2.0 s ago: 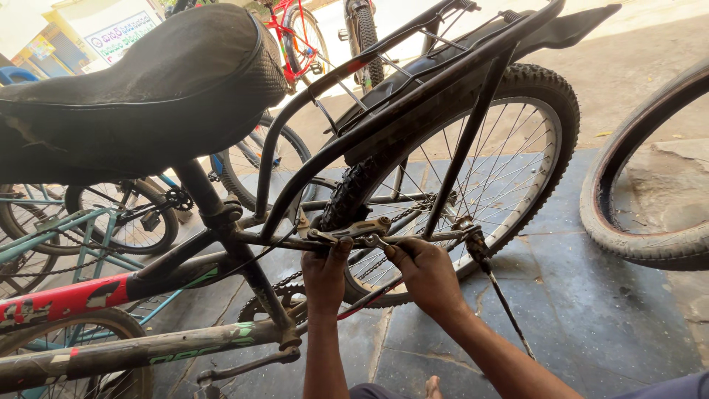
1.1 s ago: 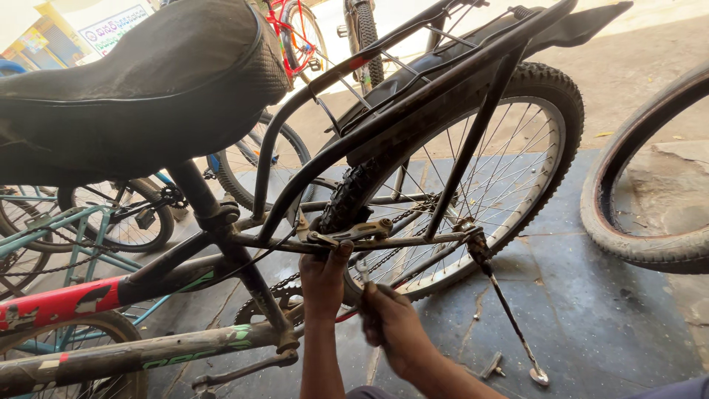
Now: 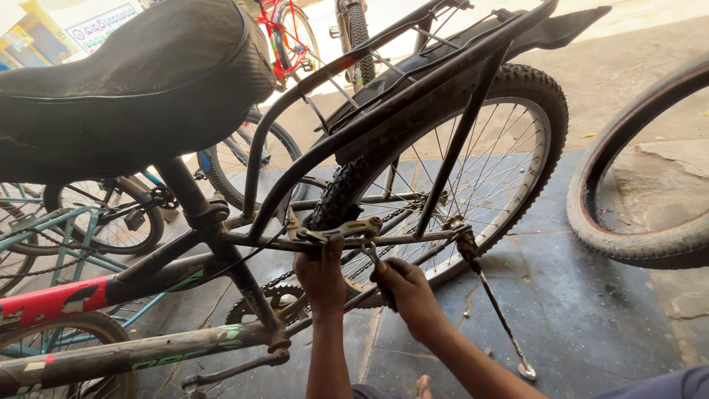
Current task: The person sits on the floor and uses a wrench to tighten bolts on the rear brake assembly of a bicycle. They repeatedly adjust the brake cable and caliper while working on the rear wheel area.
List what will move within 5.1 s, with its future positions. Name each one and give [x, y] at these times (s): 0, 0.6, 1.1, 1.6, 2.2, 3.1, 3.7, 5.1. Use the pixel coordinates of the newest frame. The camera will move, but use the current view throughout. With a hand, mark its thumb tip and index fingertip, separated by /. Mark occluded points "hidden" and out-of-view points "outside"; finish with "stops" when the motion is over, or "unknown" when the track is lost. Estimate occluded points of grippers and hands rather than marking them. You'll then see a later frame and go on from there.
left hand: [339, 235]/[335, 235] [343, 233]/[343, 238] [341, 232]/[336, 232] [340, 237]/[328, 226] [341, 236]/[345, 249] [338, 238]/[343, 246] [340, 236]/[345, 262] [339, 236]/[345, 243]
right hand: [379, 262]/[373, 281] [383, 252]/[379, 269] [374, 251]/[368, 268] [369, 254]/[365, 269] [373, 255]/[365, 272] [382, 252]/[376, 263] [371, 263]/[362, 285] [383, 248]/[377, 258]

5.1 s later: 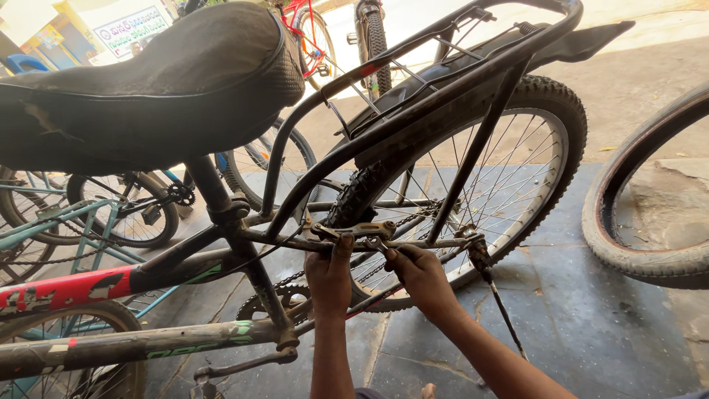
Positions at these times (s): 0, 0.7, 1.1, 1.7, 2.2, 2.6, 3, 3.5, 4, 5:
small metal wrench: [384, 249] [377, 266] [382, 248] [372, 252] [380, 248] [381, 244] [371, 253] [383, 243] [379, 242] [381, 261]
left hand: [346, 235]/[351, 243] [349, 235]/[351, 247] [344, 236]/[348, 242] [350, 235]/[353, 249] [348, 234]/[344, 231] [349, 234]/[350, 238] [348, 238]/[352, 247] [345, 236]/[347, 234] [343, 238]/[345, 238] [353, 240]/[334, 227]
right hand: [389, 249]/[382, 259] [385, 264]/[377, 283] [387, 248]/[384, 262] [377, 251]/[368, 274] [383, 251]/[380, 262] [384, 244]/[378, 253] [377, 258]/[367, 276] [385, 246]/[381, 258] [379, 242]/[377, 250] [388, 266]/[384, 273]

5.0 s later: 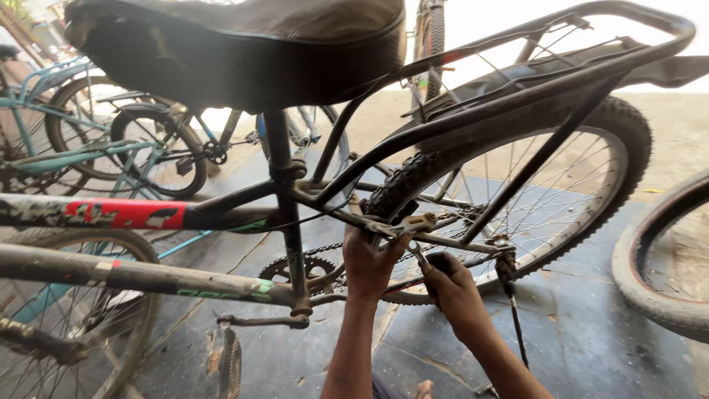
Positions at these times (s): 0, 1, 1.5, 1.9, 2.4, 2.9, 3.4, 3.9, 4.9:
small metal wrench: [422, 259] [415, 248] [431, 248] [400, 235] [417, 255] [418, 246] [413, 242] [412, 281] [441, 312]
metal rear brake caliper: [395, 227] [401, 224] [404, 224] [395, 217] [397, 220] [399, 223] [398, 220] [391, 222] [406, 251]
left hand: [407, 232]/[388, 216] [398, 224]/[379, 215] [402, 233]/[400, 231] [428, 237]/[429, 226] [392, 230]/[395, 224] [397, 226]/[396, 227] [395, 223]/[395, 231] [391, 224]/[382, 224] [375, 273]/[347, 235]
right hand: [428, 265]/[422, 272] [418, 252]/[409, 258] [431, 248]/[425, 273] [409, 242]/[402, 258] [419, 256]/[416, 281] [420, 244]/[413, 268] [415, 241]/[407, 266] [417, 284]/[413, 311] [428, 292]/[428, 268]

